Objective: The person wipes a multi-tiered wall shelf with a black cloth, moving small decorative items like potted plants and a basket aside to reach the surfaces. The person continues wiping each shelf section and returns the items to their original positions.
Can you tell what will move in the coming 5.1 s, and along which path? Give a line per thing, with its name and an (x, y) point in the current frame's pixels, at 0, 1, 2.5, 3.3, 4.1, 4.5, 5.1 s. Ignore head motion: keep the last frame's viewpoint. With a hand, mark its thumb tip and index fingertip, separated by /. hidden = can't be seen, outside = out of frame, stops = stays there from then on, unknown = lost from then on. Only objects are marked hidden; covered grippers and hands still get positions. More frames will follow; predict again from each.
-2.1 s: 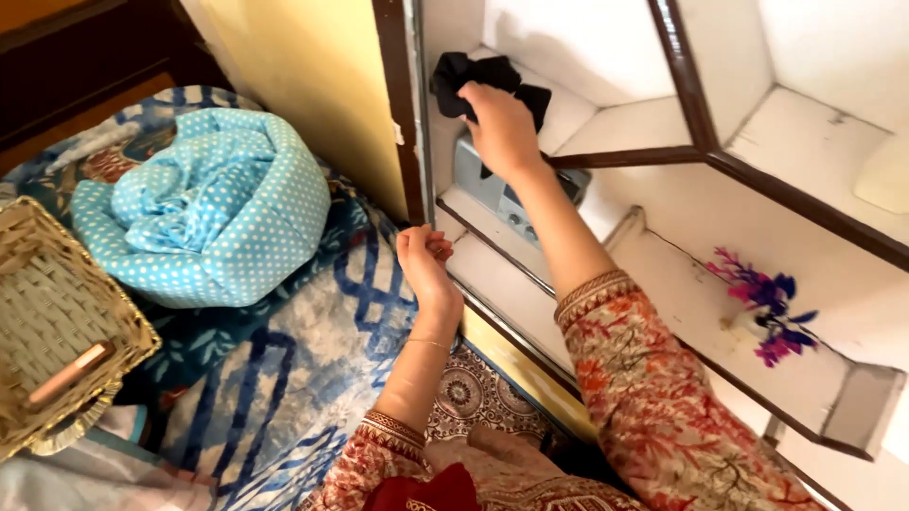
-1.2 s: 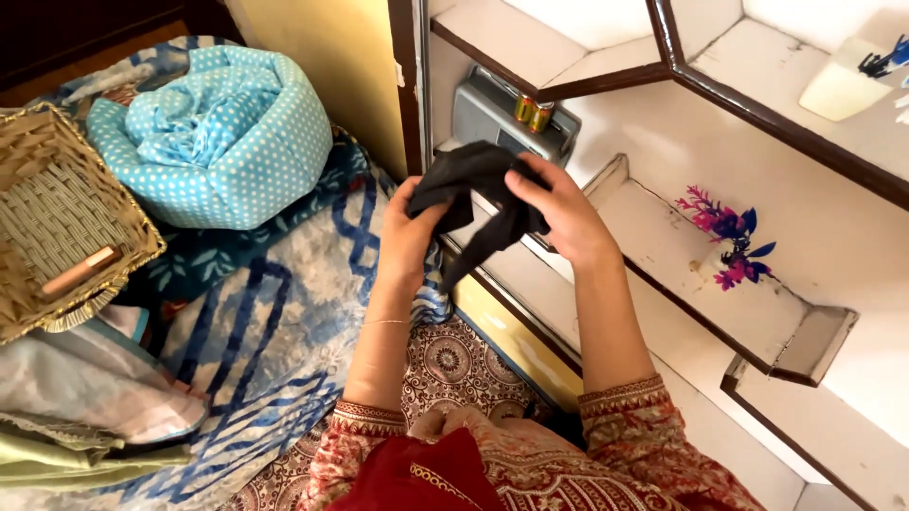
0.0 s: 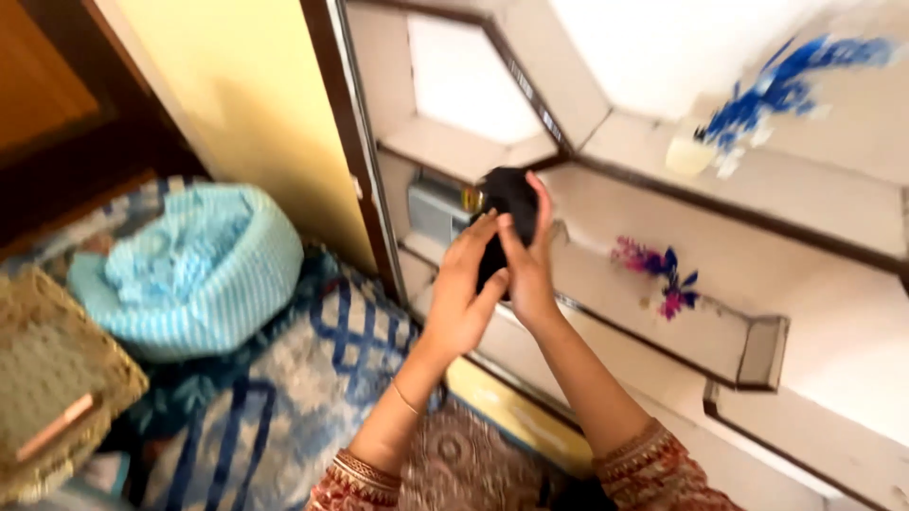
black cloth: (506, 206) (584, 82) (479, 11) (455, 22) (602, 65) (575, 86) (818, 115)
left hand: (507, 279)/(501, 219) (493, 162)/(486, 155) outside outside outside outside (580, 45)/outside
right hand: (506, 210)/(534, 178) (558, 70)/(602, 90) (473, 12)/(472, 2) (478, 30)/(438, 20) (631, 59)/(609, 30) (595, 80)/(592, 52) (772, 139)/(844, 112)

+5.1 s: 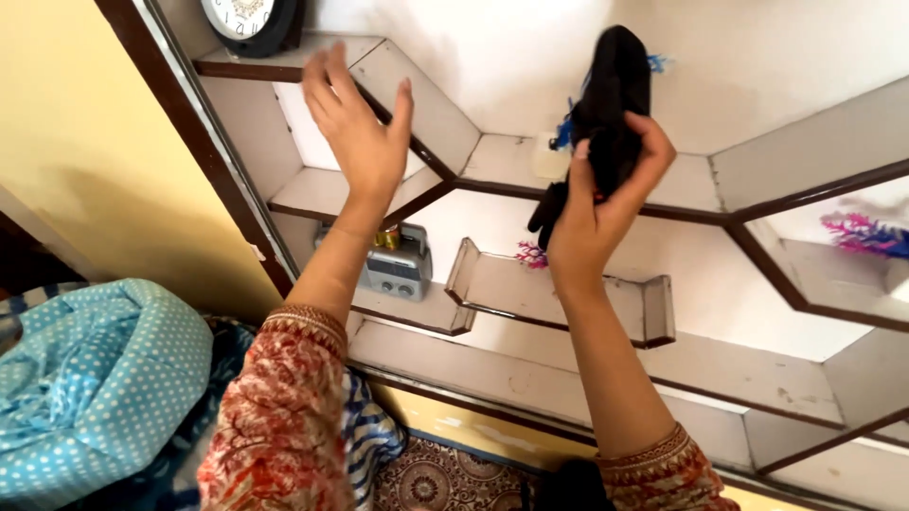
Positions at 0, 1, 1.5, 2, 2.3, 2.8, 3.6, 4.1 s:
black cloth: (608, 121) (549, 136) (503, 186) (624, 168) (546, 182) (658, 207) (742, 230) outside
feathery blue plant in white pot: (561, 139) (542, 89) (523, 99) (558, 97) (560, 89) (570, 107) (596, 135) (596, 135)
left hand: (411, 83)/(346, 44) (536, 137)/(508, 94) (522, 143)/(493, 115) (570, 148)/(538, 123) (575, 134)/(538, 109) (583, 160)/(553, 134) (730, 254)/(692, 198) outside
right hand: (581, 146)/(625, 115) (544, 164)/(546, 144) (499, 176)/(484, 158) (619, 166)/(610, 151) (532, 162)/(530, 160) (678, 184)/(659, 163) (792, 215)/(774, 193) outside

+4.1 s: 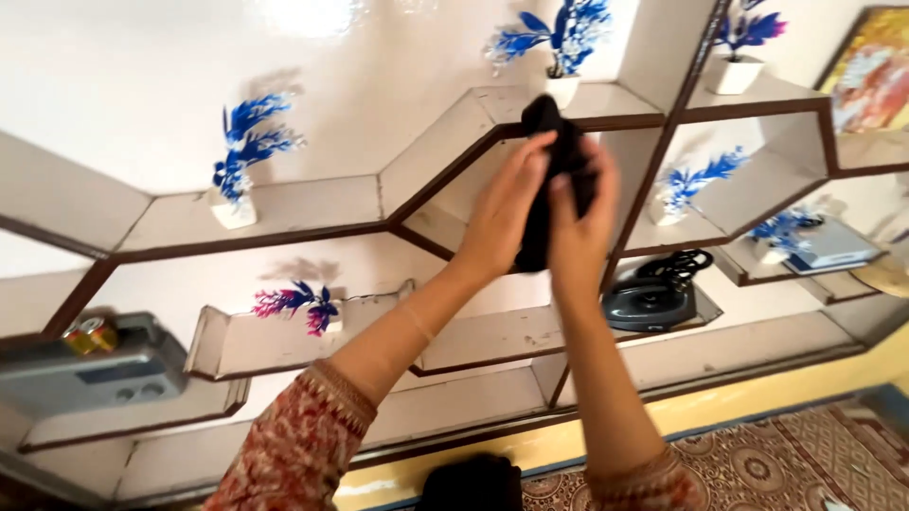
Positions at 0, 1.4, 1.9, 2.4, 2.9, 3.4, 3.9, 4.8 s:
black cloth: (554, 170) (555, 124) (681, 114) (387, 62) outside (111, 24) (54, 24) (281, 57)
leafy blue and white plant in white pot: (557, 45) (517, 11) (561, 52) (534, 74) stops
left hand: (550, 164)/(539, 133) (540, 69)/(513, 46) (574, 119)/(536, 81) (295, 62)/(242, 19) outside outside outside outside
right hand: (557, 172)/(593, 136) (541, 132)/(557, 119) (712, 73)/(724, 87) (407, 22)/outside outside outside outside outside

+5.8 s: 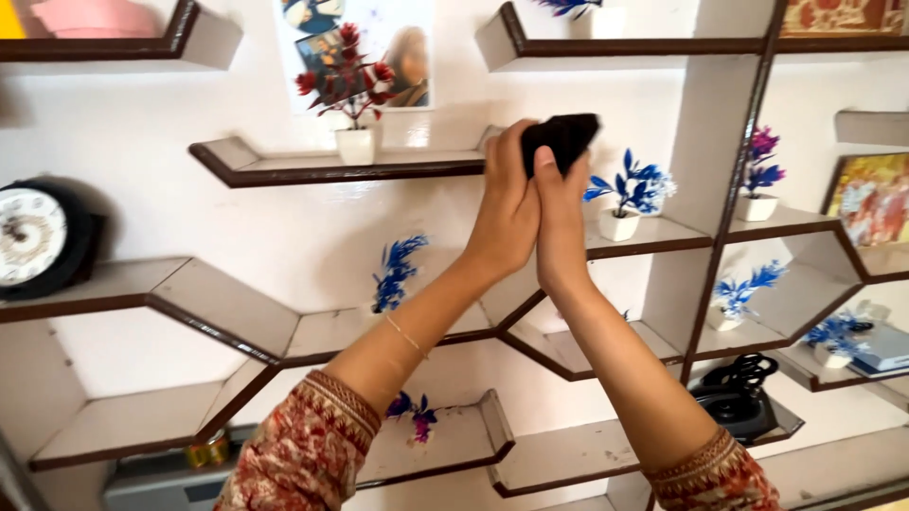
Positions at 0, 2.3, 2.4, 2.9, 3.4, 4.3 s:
black cloth: (561, 139) (648, 14) (690, 11) (796, 27) (785, 69) (863, 198)
purple, pink and blue plant in white pot: (596, 14) hidden outside outside (546, 37) (546, 37)
right hand: (547, 149)/(573, 124) (653, 20)/(650, 21) (702, 4)/(695, 12) outside/(787, 3) (837, 41)/(783, 34) (875, 220)/(908, 181)

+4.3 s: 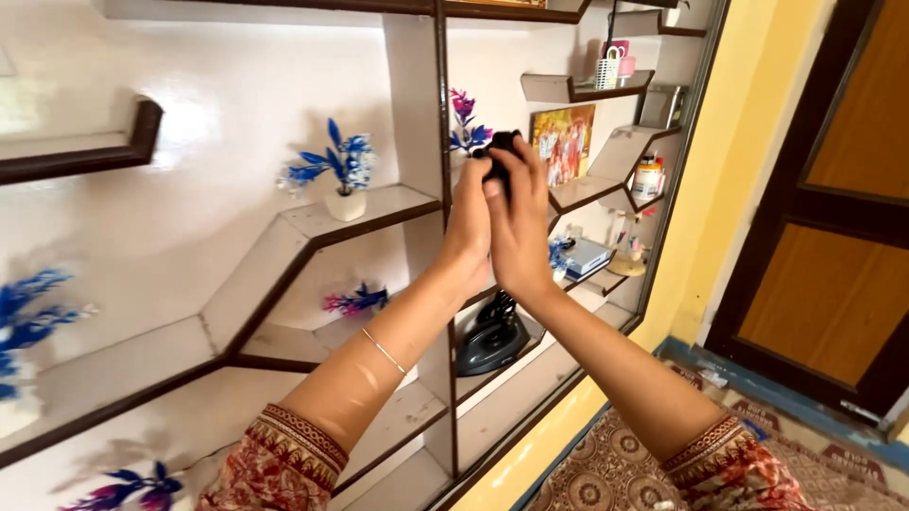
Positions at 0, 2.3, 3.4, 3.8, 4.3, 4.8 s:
black cloth: (500, 156) outside (628, 250) (639, 298) (693, 352) (725, 390)
left hand: (493, 161)/(511, 155) (517, 50)/(513, 28) (619, 248)/(608, 247) (614, 279)/(601, 269) (714, 377)/(684, 351) (694, 394)/(691, 382)
right hand: (511, 175)/(525, 138) outside (656, 234)/(645, 233) (683, 321)/(681, 310) (709, 333)/(723, 336) (768, 411)/(774, 383)

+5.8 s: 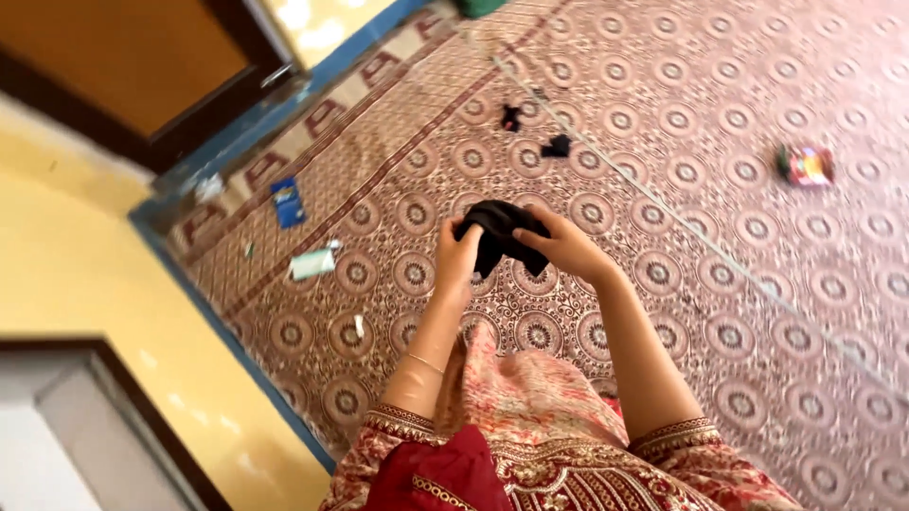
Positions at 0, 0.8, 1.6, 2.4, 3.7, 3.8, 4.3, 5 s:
black cloth: (503, 233) (674, 225) (757, 203) (791, 158) (775, 148) (770, 145) (717, 144) (756, 158)
left hand: (488, 226)/(474, 222) (633, 267)/(640, 240) (761, 181)/(761, 197) (761, 133)/(766, 139) (777, 161)/(783, 137) (778, 133)/(779, 131) (724, 122)/(714, 139) (752, 120)/(749, 132)
right hand: (515, 241)/(514, 222) (705, 216)/(704, 217) (774, 204)/(786, 197) (849, 158)/(849, 159) (816, 117)/(815, 126) (818, 114)/(815, 126) (742, 150)/(739, 149) (789, 128)/(776, 143)

